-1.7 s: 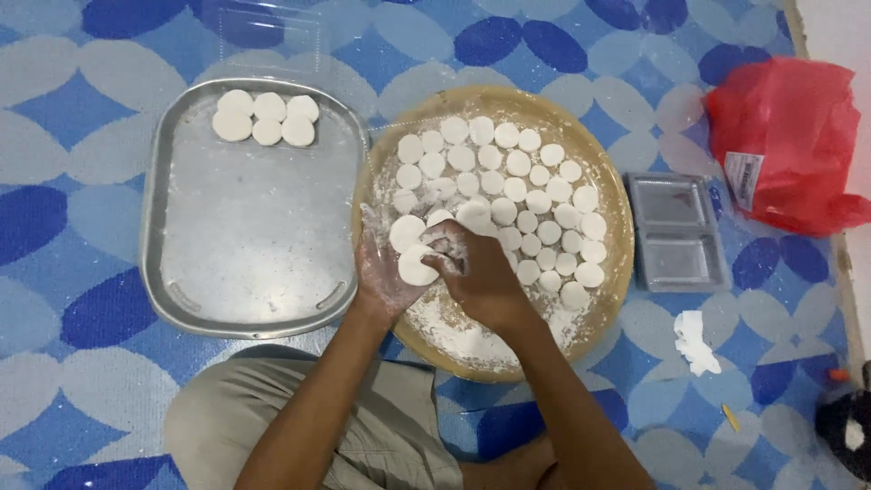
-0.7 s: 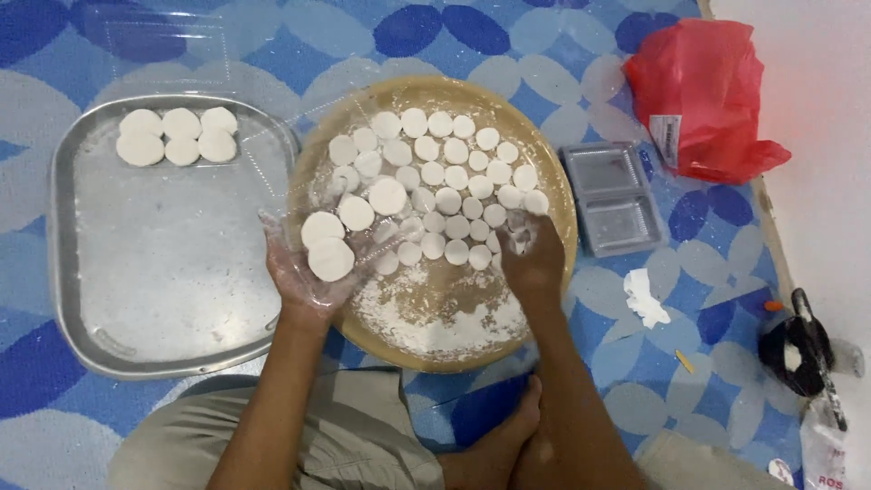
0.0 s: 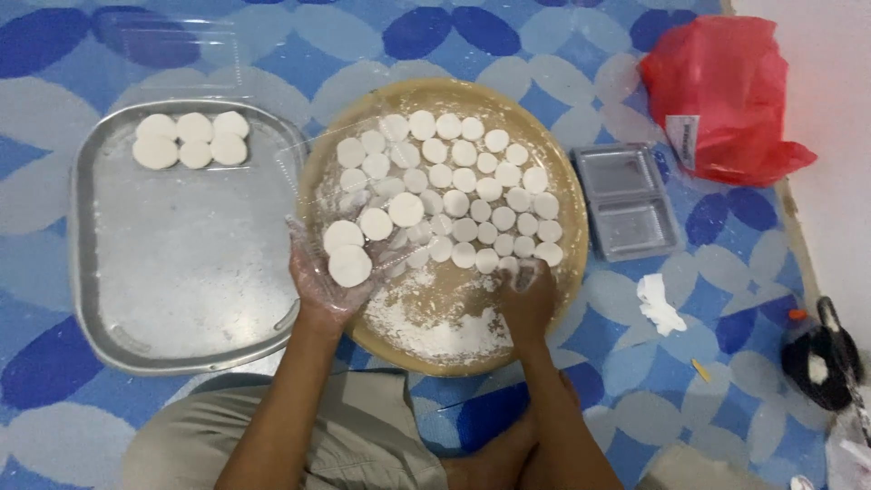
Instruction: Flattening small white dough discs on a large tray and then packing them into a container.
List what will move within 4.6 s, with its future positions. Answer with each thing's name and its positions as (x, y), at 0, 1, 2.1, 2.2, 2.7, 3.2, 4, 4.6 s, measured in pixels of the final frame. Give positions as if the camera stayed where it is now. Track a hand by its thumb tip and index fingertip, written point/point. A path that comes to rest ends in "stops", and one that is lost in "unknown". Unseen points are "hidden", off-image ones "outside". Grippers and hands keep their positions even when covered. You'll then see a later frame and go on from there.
clear plastic clamshell container: (370, 225) (376, 221) (382, 226) (382, 226) (379, 226) (376, 227) (380, 228) (390, 226)
white dough disc: (350, 265) (352, 264) (362, 270) (361, 270) (360, 270) (354, 269) (358, 270) (367, 270)
white dough disc: (519, 276) (385, 254) (400, 255) (400, 255) (398, 257) (394, 256) (396, 259) (403, 257)
white dough disc: (520, 274) (520, 274) (540, 276) (539, 274) (546, 266) (441, 215) (425, 243) (437, 242)
left hand: (287, 215)/(343, 216) (294, 218)/(345, 214) (303, 223)/(351, 221) (299, 221)/(353, 219) (295, 223)/(350, 219) (293, 221)/(350, 219) (296, 218)/(345, 229) (307, 219)/(351, 219)
right hand: (505, 272)/(522, 267) (386, 246)/(387, 241) (525, 284)/(553, 276) (525, 283)/(551, 279) (523, 262)/(543, 255) (441, 220)/(438, 199) (426, 259)/(421, 228) (549, 240)/(564, 219)

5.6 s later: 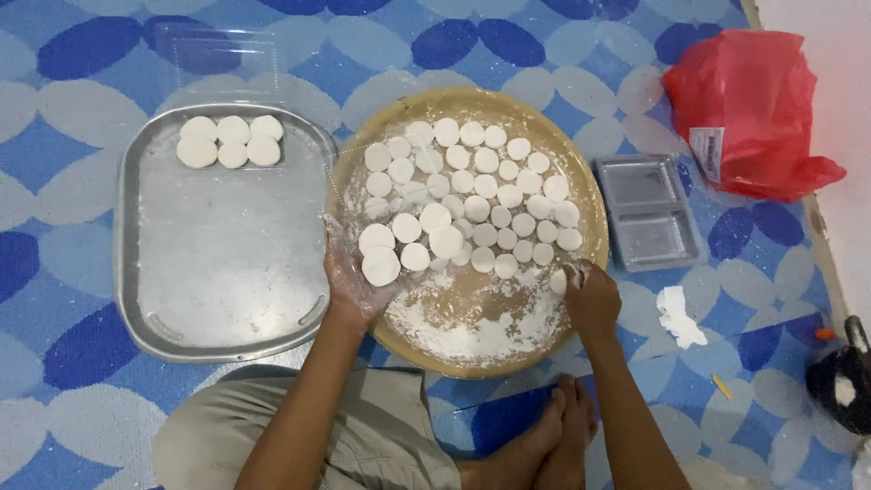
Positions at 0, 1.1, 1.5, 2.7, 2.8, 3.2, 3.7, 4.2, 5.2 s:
clear plastic clamshell container: (403, 229) (394, 221) (287, 214) (232, 201) (235, 187) stops
clear plastic clamshell container: (648, 211) (648, 211) (648, 211) (648, 211) (648, 211) (658, 205) (648, 205) (650, 208) (753, 198)
white dough disc: (381, 267) (356, 256) (240, 246) (203, 214) stops
white dough disc: (415, 256) (388, 250) (275, 247) hidden hidden (238, 212) stops
white dough disc: (445, 241) (422, 240) (313, 237) (268, 210) stops
left hand: (318, 218)/(371, 239) (299, 197)/(333, 195) (199, 216)/(186, 196) (203, 199)/(145, 170) (248, 208)/(210, 178) (390, 236)/(367, 203) (394, 238)/(384, 215) (394, 249)/(390, 220) (413, 243)/(414, 221)
right hand: (567, 266)/(579, 266) (427, 211)/(423, 213) (318, 226)/(320, 222) (358, 243)/(361, 218) (430, 232)/(425, 213) (671, 217)/(679, 214) (687, 240)/(706, 233) (690, 241)/(705, 234) (768, 214)/(790, 201)

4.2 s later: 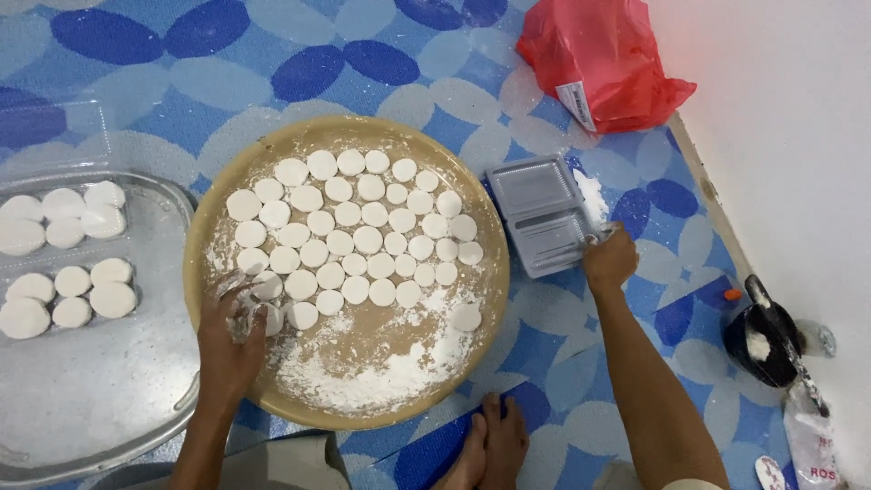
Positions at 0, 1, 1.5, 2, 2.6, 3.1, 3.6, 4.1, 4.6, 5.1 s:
clear plastic clamshell container: (547, 215) (621, 202) (334, 282) (270, 295) (239, 286) (234, 302) (201, 299) (87, 277) (52, 291) (87, 284)
white dough disc: (464, 317) (464, 317) (467, 316) (469, 314) (440, 267) (280, 292) (272, 278) (150, 267) (145, 274) (174, 270)
white dough disc: hidden hidden hidden hidden hidden hidden hidden (250, 317) (239, 325) (318, 311)
left hand: (262, 318)/(251, 287) (275, 311)/(272, 285) (280, 294)/(280, 274) (242, 275)/(247, 266) (230, 272)/(238, 265) (252, 279)/(268, 271) (239, 271)/(251, 265) (104, 269)/(97, 262) (80, 257)/(100, 262) (119, 253)/(135, 258)
right hand: (594, 240)/(607, 232) (644, 211)/(660, 196) (398, 261)/(414, 240) (450, 326)/(479, 300) (425, 275)/(446, 269) (279, 290)/(295, 275) (256, 315)/(263, 261) (339, 297)/(340, 279) (238, 342)/(262, 306) (295, 305)/(327, 289)

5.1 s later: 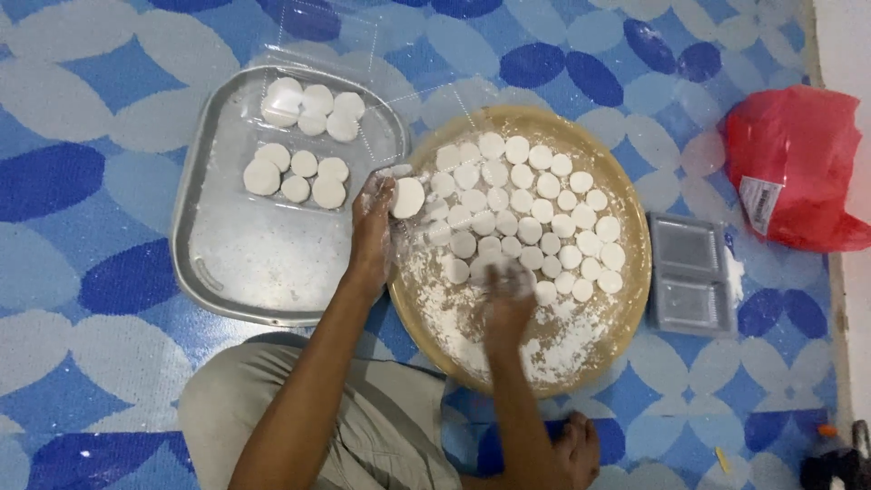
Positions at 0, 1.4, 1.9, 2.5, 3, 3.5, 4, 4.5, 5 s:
clear plastic clamshell container: (435, 191) (475, 220) (439, 186) (452, 190) (461, 205) (481, 223) (479, 225) (459, 209) (441, 201)
white dough disc: (407, 197) (447, 228) (412, 200) (422, 204) (431, 216) (450, 231) (446, 226) (425, 214) (408, 209)
white dough disc: (506, 279) (484, 225) (444, 186) (455, 193) (467, 208) (483, 232) (482, 231) (465, 211) (447, 201)
white dough disc: hidden hidden (460, 270) (453, 273) (584, 222) (520, 232) (513, 233) (499, 206) (481, 193)
left hand: (401, 169)/(379, 175) (436, 205)/(428, 201) (390, 181)/(380, 178) (411, 177)/(395, 179) (419, 181)/(409, 181) (449, 218)/(430, 202) (419, 203)/(457, 200) (391, 177)/(445, 177) (369, 185)/(423, 171)
right hand: (489, 266)/(508, 263) (476, 251)/(501, 207) (486, 267)/(508, 248) (444, 282)/(463, 262) (582, 221)/(588, 228) (520, 230)/(532, 211) (514, 236)/(527, 224) (561, 228)/(542, 230) (460, 286)/(485, 267)

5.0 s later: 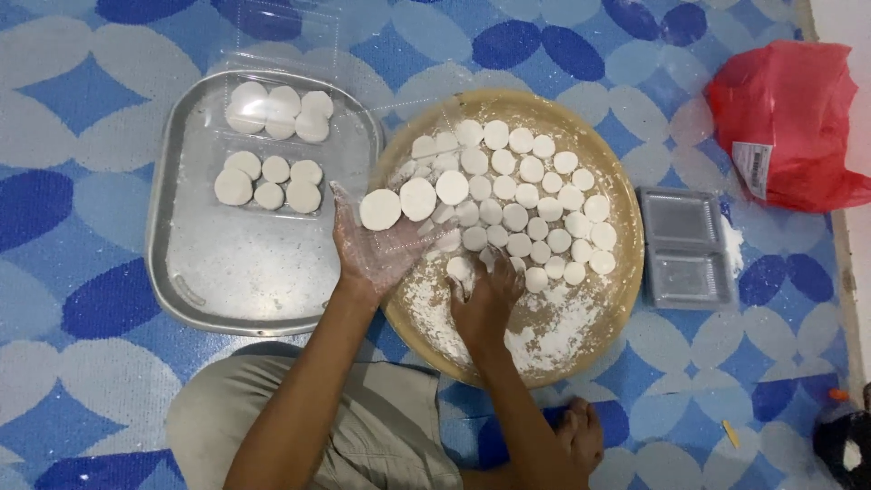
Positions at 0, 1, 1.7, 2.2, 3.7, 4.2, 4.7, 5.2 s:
clear plastic clamshell container: (414, 199) (439, 211) (441, 214) (423, 199) (447, 223) stops
white dough disc: (380, 210) (410, 223) (409, 226) (392, 213) (418, 235) stops
white dough disc: (418, 199) (445, 210) (445, 213) (427, 200) (454, 223) stops
white dough disc: (452, 188) (482, 206) (481, 206) (461, 185) (486, 212) stops
white dough disc: (460, 268) (429, 247) (415, 256) (402, 243) (422, 263) (427, 262) (436, 263) (429, 264)
white dough disc: hidden hidden (538, 280) (533, 282) (465, 248) (457, 252) (464, 253) (457, 254)
left hand: (338, 188)/(393, 170) (373, 208)/(422, 201) (354, 195)/(425, 198) (358, 188)/(402, 175) (379, 210)/(431, 206) (375, 195)/(434, 194) (384, 193)/(439, 198) (378, 203)/(433, 201)
right hand: (446, 283)/(470, 261) (432, 254)/(439, 232) (422, 256)/(436, 232) (506, 292)/(535, 275) (463, 260)/(473, 231) (545, 240)/(559, 226) (525, 293)/(559, 285) (530, 288)/(564, 281)

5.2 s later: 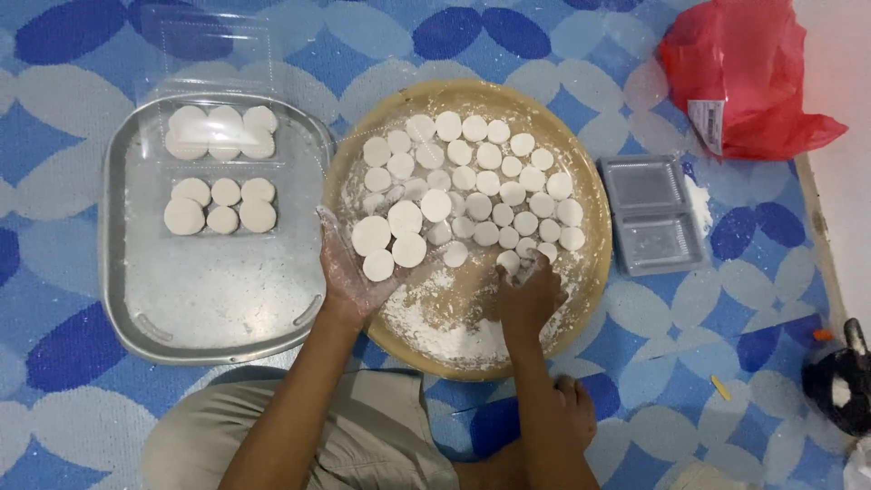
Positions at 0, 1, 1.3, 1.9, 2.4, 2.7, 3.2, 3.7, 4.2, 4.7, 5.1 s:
clear plastic clamshell container: (400, 218) (401, 221) (409, 222) (416, 227) (423, 240) (441, 242) (441, 250) (416, 247) (307, 269) (199, 286) (192, 293)
white dough disc: (372, 235) (370, 238) (376, 237) (384, 240) (393, 245) (416, 246) (416, 257) (391, 250) (274, 278) (157, 296) (152, 306)
white dough disc: (404, 219) (404, 222) (411, 222) (419, 226) (424, 240) (442, 243) (441, 253) (417, 247) (307, 267) (199, 282) (193, 295)
white dough disc: (435, 206) (437, 208) (443, 209) (451, 218) (452, 239) (468, 243) (467, 253) (445, 248) (345, 260) (238, 273) hidden
white dough disc: (378, 265) (375, 269) (382, 268) (388, 270) (392, 274) (411, 274) (412, 282) (387, 274) (271, 307) (159, 321) (147, 332)
white dough disc: (408, 250) (407, 254) (414, 254) (419, 259) (422, 270) (437, 272) (437, 280) (415, 274) (307, 298) (198, 312) (187, 324)
white dough disc: (509, 263) (442, 240) (447, 241) (453, 249) (454, 265) (468, 269) (466, 278) (444, 276) (342, 296) (237, 306) hidden
left hand: (322, 209)/(380, 199) (319, 199)/(380, 197) (333, 211)/(387, 205) (356, 214)/(397, 213) (360, 222)/(396, 226) (406, 245)/(406, 226) (407, 245)/(404, 230) (371, 239)/(370, 211) (266, 277)/(241, 241) (159, 290)/(96, 259) (272, 287)/(230, 264)
right hand: (500, 270)/(534, 258) (455, 235)/(453, 227) (456, 236)/(455, 226) (462, 231)/(467, 230) (441, 260)/(468, 240) (487, 258)/(489, 251) (484, 263)/(497, 261) (459, 272)/(464, 255) (347, 286)/(367, 259) (259, 312)/(270, 288) (355, 316)/(364, 319)

